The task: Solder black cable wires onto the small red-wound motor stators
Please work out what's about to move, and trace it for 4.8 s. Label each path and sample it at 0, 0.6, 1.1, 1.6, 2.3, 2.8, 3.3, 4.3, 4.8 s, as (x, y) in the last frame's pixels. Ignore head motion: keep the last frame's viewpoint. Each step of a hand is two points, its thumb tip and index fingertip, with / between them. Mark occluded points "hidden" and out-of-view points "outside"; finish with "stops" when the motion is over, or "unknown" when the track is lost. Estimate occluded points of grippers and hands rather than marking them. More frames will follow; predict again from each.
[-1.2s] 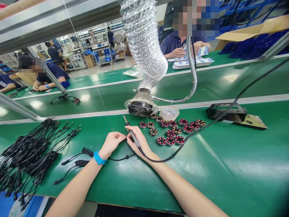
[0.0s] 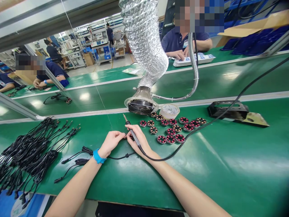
soldering iron: (134, 137) (134, 136) (133, 136) (133, 137) (133, 138) (146, 135) (148, 139) stops
right hand: (130, 136)/(125, 126) (130, 135)/(125, 126) (130, 135)/(124, 126) (130, 135)/(124, 127) (129, 135)/(123, 128) (138, 129)/(135, 129) (138, 135)/(134, 138) stops

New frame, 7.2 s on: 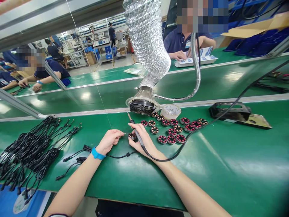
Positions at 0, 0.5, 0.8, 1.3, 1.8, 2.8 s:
soldering iron: (138, 136) (137, 137) (136, 138) (136, 137) (135, 138) (132, 139)
left hand: (125, 134)/(121, 136) (126, 134)/(124, 136) (127, 134)/(124, 137) (126, 133)/(125, 138) (126, 133)/(124, 137) (131, 135)/(127, 140)
right hand: (132, 138)/(129, 125) (131, 138)/(127, 126) (131, 138)/(127, 126) (131, 139)/(127, 126) (132, 137)/(126, 127) (129, 138)/(123, 129)

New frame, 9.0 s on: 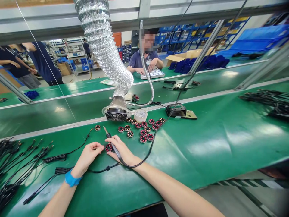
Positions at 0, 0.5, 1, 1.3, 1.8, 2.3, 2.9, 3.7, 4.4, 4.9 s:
soldering iron: (115, 149) (115, 149) (116, 146) (118, 147) (118, 144) (118, 145) (118, 144) (119, 145) (117, 149) (115, 150)
left hand: (107, 147)/(103, 151) (107, 151)/(105, 154) (112, 159)/(109, 164) (112, 164)/(109, 168) (107, 148)/(109, 146) (107, 149)/(108, 154) (106, 148)/(107, 153) (106, 148)/(106, 150) (108, 153)/(108, 155) (106, 149)/(104, 154)
right hand: (108, 153)/(105, 141) (108, 152)/(105, 141) (110, 150)/(107, 139) (111, 149)/(109, 137) (111, 148)/(108, 138) (110, 146)/(108, 138) (110, 145)/(108, 138) (110, 145)/(109, 138) (108, 148)/(105, 142) (108, 148)/(104, 144)

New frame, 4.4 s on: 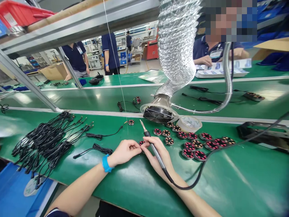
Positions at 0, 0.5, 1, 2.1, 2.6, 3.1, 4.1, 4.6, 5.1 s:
soldering iron: (155, 151) (152, 151) (166, 147) (169, 151) (172, 151) (169, 152) (145, 145) (147, 146) (157, 147)
left hand: (142, 150)/(141, 153) (141, 146)/(138, 149) (139, 140)/(137, 142) stops
right hand: (144, 146)/(143, 139) (144, 146)/(141, 140) (155, 139)/(152, 136) (154, 143)/(149, 144) (156, 142)/(151, 144) (153, 142)/(149, 142) (139, 140)/(134, 134) (140, 141)/(135, 135) (148, 138)/(144, 134)

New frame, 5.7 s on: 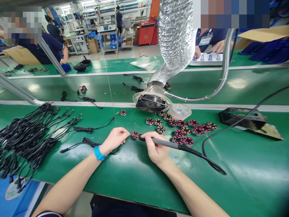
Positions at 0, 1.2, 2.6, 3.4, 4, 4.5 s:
soldering iron: (163, 143) (162, 141) (139, 142) (139, 143) (170, 154) (167, 161)
right hand: (147, 135)/(141, 139) (146, 132)/(141, 131) (135, 137)/(129, 130) (135, 137)/(128, 129) (153, 143)/(149, 143) (150, 148)/(147, 149)

